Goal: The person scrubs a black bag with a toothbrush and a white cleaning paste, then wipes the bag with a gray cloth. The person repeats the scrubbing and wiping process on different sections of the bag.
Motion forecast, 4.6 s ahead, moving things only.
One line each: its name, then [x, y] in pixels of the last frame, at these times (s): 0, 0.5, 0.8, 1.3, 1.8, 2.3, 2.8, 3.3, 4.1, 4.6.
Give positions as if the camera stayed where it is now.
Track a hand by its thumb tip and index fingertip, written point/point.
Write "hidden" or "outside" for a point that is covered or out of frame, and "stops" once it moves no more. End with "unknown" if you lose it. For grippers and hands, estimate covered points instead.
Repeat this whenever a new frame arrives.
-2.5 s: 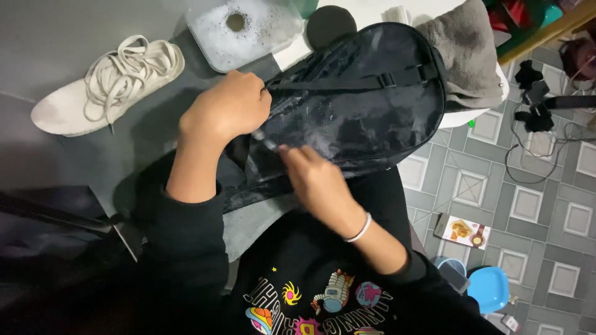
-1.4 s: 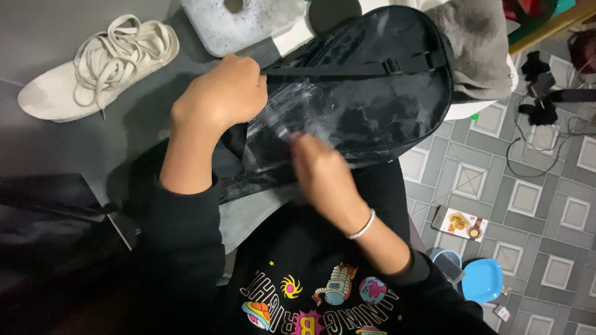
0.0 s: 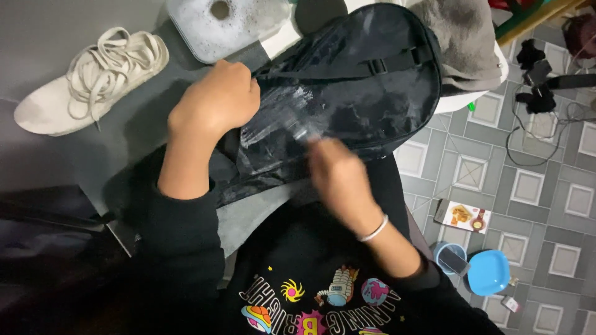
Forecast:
toothbrush: [303, 135] [301, 139] [317, 130] [266, 173] [332, 143] [284, 175] [326, 166] [294, 156] [277, 144] [280, 121]
right hand: [315, 157]/[315, 159] [306, 159]/[310, 165] [327, 150]/[338, 166] [283, 192]/[290, 196] [341, 165]/[350, 175] [300, 199]/[298, 185] [335, 187]/[343, 195] [308, 175]/[309, 175] [287, 146]/[286, 152] [293, 117]/[281, 119]

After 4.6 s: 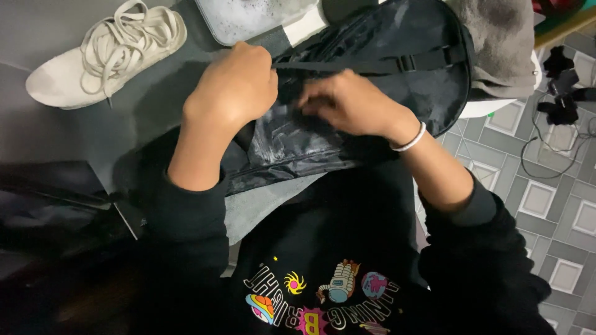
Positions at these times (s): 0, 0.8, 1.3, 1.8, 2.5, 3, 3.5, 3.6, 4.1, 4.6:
toothbrush: [296, 112] [302, 103] [320, 136] [324, 101] [347, 129] [360, 113] [347, 88] [350, 101] [339, 89] [321, 112]
left hand: [267, 71]/[249, 87] [267, 69]/[252, 83] [269, 69]/[259, 80] [269, 67]/[261, 78] stops
right hand: [310, 108]/[297, 110] [322, 100]/[317, 102] [339, 130]/[331, 131] [347, 100]/[341, 98] [374, 124]/[363, 123] [383, 108]/[380, 113] [373, 89]/[365, 85] [368, 100]/[359, 99] [355, 94]/[350, 93] [331, 115]/[332, 119]

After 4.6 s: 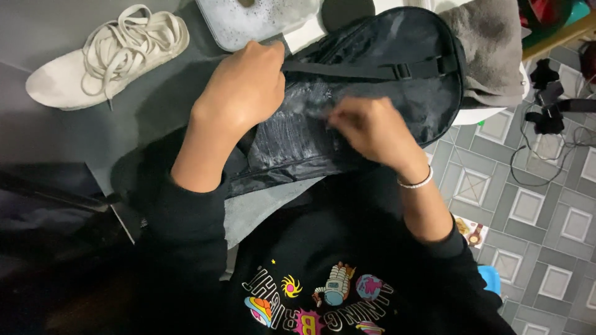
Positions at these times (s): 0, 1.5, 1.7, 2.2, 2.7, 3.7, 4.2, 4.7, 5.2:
toothbrush: [321, 117] [283, 130] [289, 124] [297, 121] [310, 108] [312, 112] [308, 114] [290, 125] [283, 129]
right hand: [331, 120]/[332, 124] [301, 136]/[305, 141] [306, 132]/[295, 129] [310, 132]/[315, 135] [327, 121]/[322, 119] [327, 126]/[321, 124] [318, 123]/[329, 139] [298, 136]/[309, 150] [294, 135]/[295, 135]

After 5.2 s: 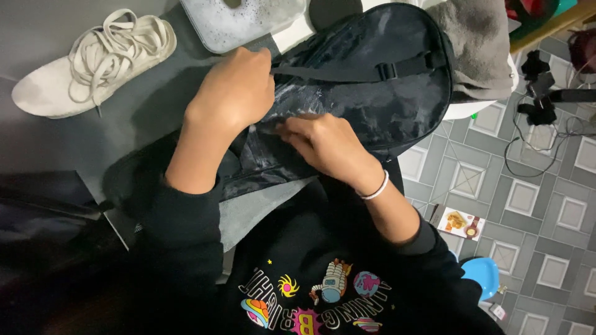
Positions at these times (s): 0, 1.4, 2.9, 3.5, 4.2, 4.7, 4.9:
toothbrush: [275, 129] [295, 138] [310, 109] [328, 134] [338, 141] [347, 136] [351, 129]
right hand: [286, 136]/[287, 136] [305, 139]/[304, 145] [329, 109]/[326, 110] [345, 133]/[337, 133] [361, 139]/[355, 137] [368, 132]/[362, 130] [372, 128]/[369, 126]

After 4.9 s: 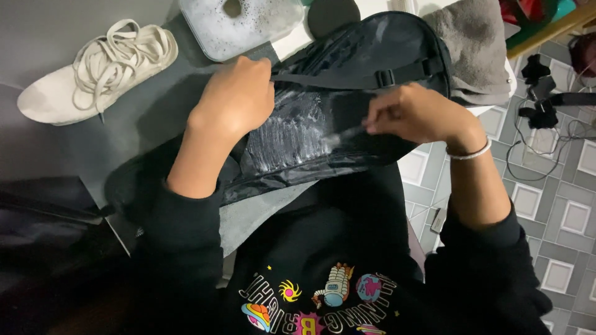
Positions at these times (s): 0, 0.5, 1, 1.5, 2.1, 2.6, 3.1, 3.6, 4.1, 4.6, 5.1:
toothbrush: [349, 134] [330, 140] [302, 123] [284, 116] [298, 110] [306, 92] [313, 116] [311, 88] [323, 109] [321, 85] [331, 90]
left hand: [268, 82]/[255, 97] [268, 81]/[255, 96] [267, 81]/[255, 96] [267, 80]/[255, 95] [258, 82]/[253, 98] [257, 83]/[251, 101] [255, 85]/[250, 102] [258, 84]/[251, 101] [251, 88]/[250, 100] [254, 87]/[251, 104] [262, 85]/[253, 109]
right hand: [370, 133]/[368, 131] [348, 138]/[345, 136] [320, 131]/[315, 121] [300, 117]/[288, 114] [314, 110]/[313, 116] [324, 91]/[317, 93] [333, 111]/[331, 114] [337, 83]/[332, 85] [345, 101]/[342, 111] [345, 84]/[341, 87] [350, 86]/[347, 88]

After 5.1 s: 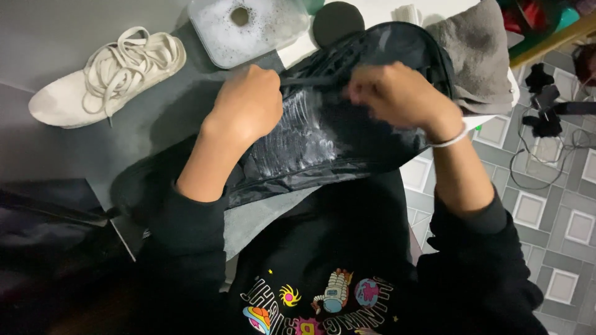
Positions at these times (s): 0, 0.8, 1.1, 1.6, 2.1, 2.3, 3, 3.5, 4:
toothbrush: [334, 97] [341, 108] [322, 117] [307, 123] [263, 152] [321, 128] [273, 159] [312, 150] [332, 155]
right hand: [354, 93]/[350, 95] [360, 109]/[357, 110] [331, 131]/[329, 126] [313, 144]/[311, 137] [275, 171]/[271, 154] [331, 144]/[327, 140] [284, 181]/[280, 167] [321, 173]/[319, 168] [340, 177]/[341, 161]

